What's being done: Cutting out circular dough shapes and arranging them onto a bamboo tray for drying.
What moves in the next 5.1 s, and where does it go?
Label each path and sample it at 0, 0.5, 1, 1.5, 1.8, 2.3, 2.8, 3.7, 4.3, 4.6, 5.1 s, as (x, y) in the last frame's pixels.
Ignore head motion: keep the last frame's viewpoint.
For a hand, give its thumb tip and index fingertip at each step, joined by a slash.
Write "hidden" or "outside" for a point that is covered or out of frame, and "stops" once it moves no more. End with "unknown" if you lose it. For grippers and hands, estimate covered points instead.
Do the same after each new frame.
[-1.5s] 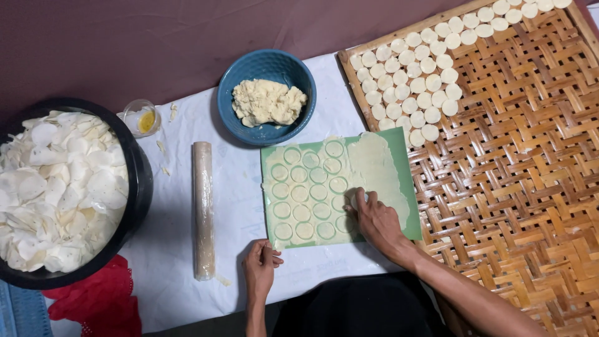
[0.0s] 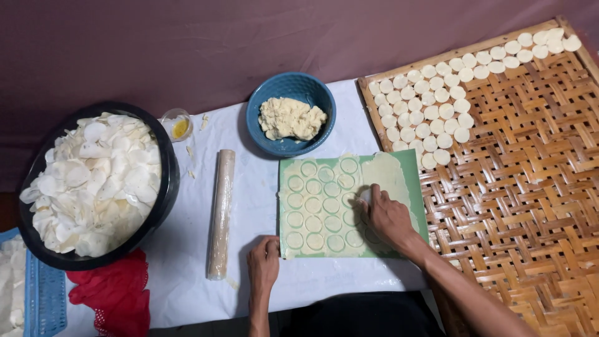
green sheet with rolled dough: (352, 204) (341, 207) (334, 208) (335, 209) (328, 211) (327, 212) (330, 213) (329, 211) stops
small translucent round cutter: (366, 196) (374, 190) (339, 177) (345, 176) (352, 167) (343, 168) (368, 158) (354, 184) (363, 202) (362, 200) (372, 199)
left hand: (272, 243)/(279, 242) (271, 212)/(271, 209) (267, 220)/(267, 217) (267, 219)/(266, 216) (262, 224)/(261, 221) stops
right hand: (362, 201)/(374, 193) (372, 196)/(383, 187) (336, 183)/(348, 174) (341, 180)/(352, 174) (351, 174)/(362, 163) (339, 174)/(353, 164) (363, 161)/(377, 156) (351, 190)/(362, 176) (359, 206)/(372, 198) (359, 204)/(372, 192) (370, 204)/(381, 193)

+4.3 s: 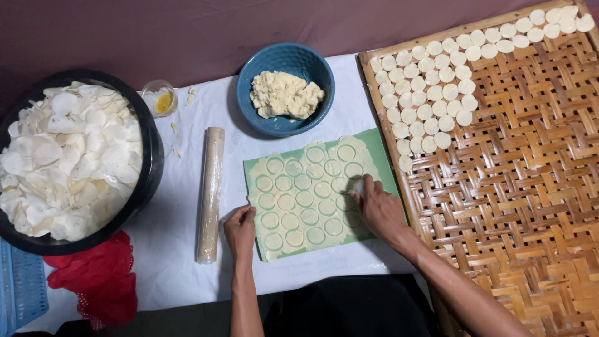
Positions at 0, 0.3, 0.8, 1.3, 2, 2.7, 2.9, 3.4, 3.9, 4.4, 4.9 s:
green sheet with rolled dough: (324, 195) (323, 193) (321, 193) (322, 194) (322, 193) (324, 196) (323, 197) (309, 202) (301, 210) (295, 215) (310, 209)
small translucent round cutter: (358, 187) (357, 186) (367, 185) (364, 204) (392, 215) (383, 218) (381, 217) (390, 186) (358, 138) (352, 143) hidden
round dough disc: (315, 235) (315, 235) (315, 235) (315, 235) (315, 235) (315, 235) (315, 235) (308, 242) (299, 251) (291, 254) (309, 249)
round dough disc: (333, 227) (333, 227) (333, 227) (333, 227) (333, 227) (333, 227) (333, 227) (326, 232) (316, 239) (311, 241) (332, 234)
round dough disc: (310, 216) (310, 216) (310, 216) (310, 216) (310, 216) (310, 216) (310, 216) (301, 223) (290, 234) (283, 235) (300, 229)
round dough disc: (295, 238) (295, 238) (295, 238) (295, 238) (295, 238) (295, 238) (295, 238) (287, 248) (277, 259) (269, 261) (285, 256)
round dough disc: (304, 198) (304, 198) (304, 198) (304, 198) (304, 198) (304, 198) (304, 198) (294, 205) (281, 216) (274, 218) (287, 211)
round dough disc: (327, 207) (327, 207) (327, 207) (327, 207) (327, 207) (327, 207) (327, 207) (318, 212) (306, 221) (301, 223) (317, 214)
round dough disc: (344, 202) (344, 202) (344, 202) (344, 202) (344, 202) (344, 202) (344, 202) (336, 206) (324, 214) (321, 216) (339, 204)
round dough disc: (352, 219) (352, 219) (352, 219) (352, 219) (352, 219) (352, 219) (352, 219) (344, 222) (334, 229) (332, 231) (354, 220)
round dough disc: hidden hidden hidden hidden hidden hidden hidden (374, 219) (363, 224) (356, 229) (379, 210)
left hand: (253, 208)/(252, 206) (253, 209)/(253, 206) (252, 207)/(251, 204) (253, 208)/(252, 206) (254, 209)/(252, 205) (255, 210)/(253, 207) (254, 211)/(252, 207) (242, 219)/(239, 216) (229, 238)/(234, 231) (213, 231)/(242, 221) (205, 218)/(258, 212)
right hand: (354, 192)/(366, 183) (354, 190)/(366, 178) (365, 190)/(376, 179) (357, 208)/(373, 196) (384, 220)/(400, 212) (376, 224)/(395, 212) (375, 225)/(392, 215) (383, 188)/(399, 178) (352, 152)/(373, 121) (392, 197)/(367, 205) (349, 254)/(348, 255)

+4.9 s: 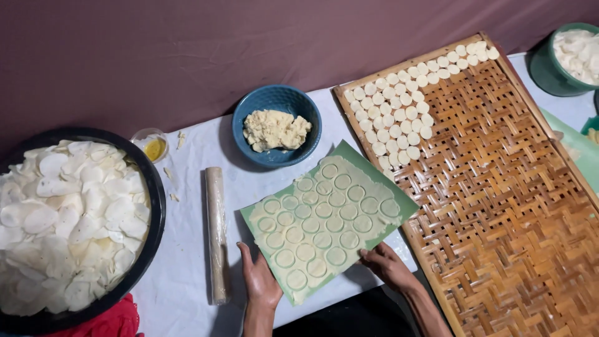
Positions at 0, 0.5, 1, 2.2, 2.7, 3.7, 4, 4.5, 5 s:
green sheet with rolled dough: (328, 220) (370, 232) (359, 205) (347, 179) (364, 170) (372, 163) (371, 166) (366, 171) (368, 172)
round dough disc: (336, 256) (415, 258) (403, 200) (399, 174) (431, 123) (438, 82) stops
round dough disc: (349, 240) (417, 232) (395, 181) (386, 155) (395, 145) (400, 139) (398, 140) (403, 143) (431, 104)
round dough disc: (323, 240) (389, 249) (383, 206) (372, 193) (392, 170) (398, 163) (397, 165) (394, 172) (393, 171)
round dough disc: (316, 268) (403, 284) (408, 222) hidden (414, 175) (419, 168) (418, 170) (416, 174) (413, 177)
round dough disc: (311, 225) (366, 239) (364, 211) (360, 201) (380, 180) (385, 174) (384, 175) (382, 182) (380, 180)
round dough disc: (334, 224) (391, 223) (374, 186) (377, 165) (384, 154) (389, 148) (387, 150) (385, 156) (384, 156)
round dough disc: (348, 212) (398, 203) (371, 168) (369, 149) (377, 139) (381, 133) (380, 135) (378, 141) (376, 141)
round dough disc: (362, 224) (420, 208) (385, 163) (377, 139) (385, 131) (390, 125) (388, 128) (385, 134) (384, 134)
round dough disc: (389, 208) (441, 179) (385, 134) (360, 116) (373, 108) (380, 102) (378, 104) (375, 111) (374, 111)
left hand: (237, 246)/(280, 233) (294, 214)/(319, 220) (314, 214)/(327, 205) (334, 218)/(340, 205) (345, 198)/(351, 186) (351, 190)/(357, 179) (351, 194)/(356, 183) (347, 202)/(352, 190) (346, 199)/(353, 190)
right hand: (367, 254)/(367, 255) (439, 239)/(425, 213) (437, 182)/(423, 176) (404, 164)/(414, 161) (435, 122)/(433, 118) (425, 115)/(423, 110) (413, 144)/(411, 134) (404, 144)/(405, 142) (432, 104)/(428, 105)

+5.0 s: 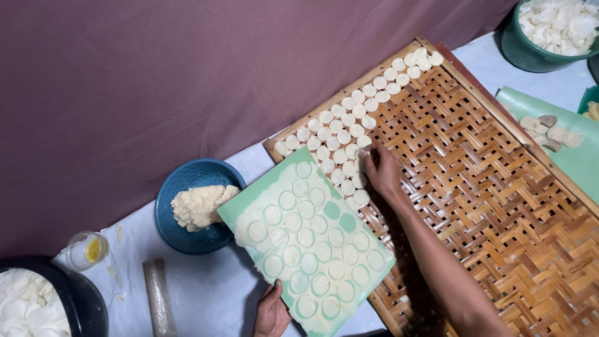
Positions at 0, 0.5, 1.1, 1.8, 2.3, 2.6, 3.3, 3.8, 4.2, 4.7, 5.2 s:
green sheet with rolled dough: (307, 243) (305, 242) (286, 243) (240, 291) (250, 284) (258, 278) (257, 278) (262, 272) (266, 270) (264, 268) (270, 271)
round dough disc: (364, 153) (378, 133) (373, 139) stops
round dough disc: (336, 237) (335, 235) (323, 234) (338, 242) (344, 233) (347, 231) (348, 239) stops
round dough disc: (360, 242) (360, 239) (334, 255) (305, 273) (316, 272) (324, 271) (323, 267) (328, 269) (365, 222) (360, 229) (360, 229)
round dough disc: (323, 251) (322, 249) (313, 252) (266, 300) (276, 298) (284, 293) (285, 291) (288, 283) (292, 282) (292, 284) (303, 294)
round dough disc: (319, 225) (318, 222) (305, 223) (255, 270) (266, 267) (275, 263) (276, 259) (279, 254) (283, 252) (285, 253) (288, 256)
round dough disc: (306, 210) (305, 206) (291, 208) (239, 256) (250, 248) (259, 241) (259, 239) (263, 236) (267, 235) (269, 234) (272, 238)
round dough disc: (316, 197) (316, 194) (300, 194) (248, 237) (260, 229) (269, 225) (269, 222) (273, 219) (278, 219) (279, 218) (283, 221)
round dough disc: (303, 169) (302, 166) (284, 167) (226, 212) (238, 203) (249, 197) (247, 195) (253, 193) (259, 192) (261, 190) (264, 193)
left hand: (280, 286)/(291, 269) (279, 284)/(289, 269) (271, 293)/(279, 270) outside/(232, 327) outside/(236, 321) outside/(246, 314) (241, 336)/(247, 309) (243, 330)/(251, 313) (245, 326)/(255, 308) (247, 328)/(255, 304) (253, 331)/(259, 304)
right hand: (364, 152)/(363, 152) (379, 131)/(384, 123) (333, 241)/(327, 229) (344, 237)/(343, 229) (347, 227)/(348, 217) (349, 226)/(350, 218) (329, 267)/(326, 257) (331, 265)/(334, 258) (368, 220)/(371, 213) (320, 268)/(313, 261) (300, 290)/(304, 282)

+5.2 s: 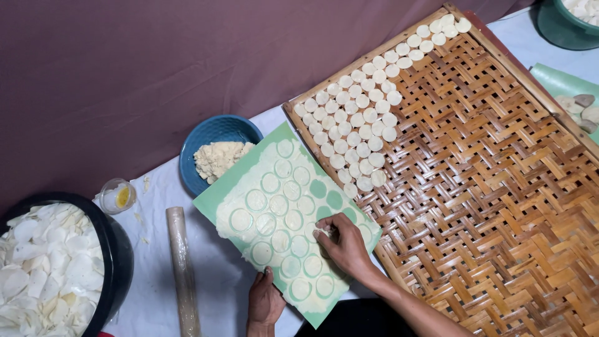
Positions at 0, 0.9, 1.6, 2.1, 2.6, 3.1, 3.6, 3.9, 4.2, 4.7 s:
green sheet with rolled dough: (288, 222) (294, 221) (297, 219) (298, 218) (300, 220) (303, 218) (308, 221) stops
round dough disc: (320, 231) (389, 168) stops
round dough disc: (306, 205) (311, 204) (313, 201) (320, 198) (385, 151) stops
round dough disc: (291, 191) (297, 189) (299, 186) (301, 186) (303, 187) (308, 185) (312, 187) (318, 184) (340, 169) (400, 161)
round dough disc: (301, 176) (306, 175) (309, 172) (312, 171) (315, 174) (318, 172) (322, 172) (327, 169) stops
round dough disc: (285, 148) (290, 147) (293, 144) (297, 144) (300, 145) (305, 144) (309, 145) (315, 142) stops
left hand: (271, 272)/(277, 251) (273, 269)/(281, 250) (278, 267)/(285, 246) (278, 266)/(282, 246) (278, 266)/(286, 248) (282, 265)/(288, 246) (287, 267)/(292, 243) stops
right hand: (317, 235)/(320, 229) (392, 168)/(396, 160) (319, 209)/(317, 197) (328, 196)/(331, 185) (390, 150)/(392, 146) (334, 187)/(329, 177) (315, 189)/(321, 188) (317, 187)/(326, 177) (344, 170)/(343, 164) (403, 160)/(409, 154)

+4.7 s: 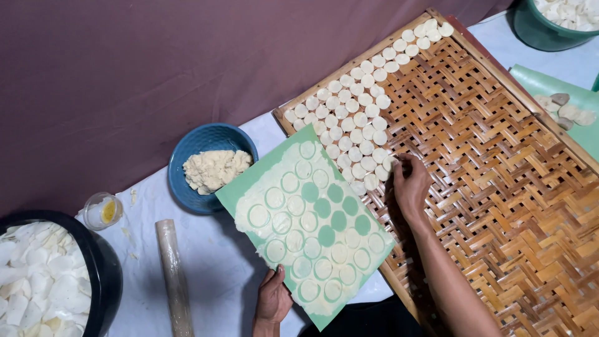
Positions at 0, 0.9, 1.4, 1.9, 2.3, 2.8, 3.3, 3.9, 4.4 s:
green sheet with rolled dough: (306, 225) (309, 224) (312, 223) (311, 227) (313, 228) (316, 227) stops
round dough disc: (320, 178) (322, 175) (327, 178) (392, 150) stops
round dough disc: (307, 149) (310, 147) (314, 147) (312, 152) (314, 152) (321, 151) (325, 153) (373, 148) (398, 135)
left hand: (283, 270)/(291, 251) (286, 270)/(295, 257) (287, 270)/(287, 271) (284, 270)/(292, 257) (287, 271)/(295, 254) (290, 274)/(292, 274) (290, 275)/(293, 273) (286, 270)/(296, 255) (288, 269)/(295, 264)
right hand: (394, 163)/(399, 156) (326, 183)/(327, 172) (326, 180)/(335, 169) (394, 147)/(395, 147) (398, 147)/(406, 140) (328, 161)/(331, 144) (325, 154)/(331, 154) (373, 148)/(372, 146) (403, 135)/(407, 130)

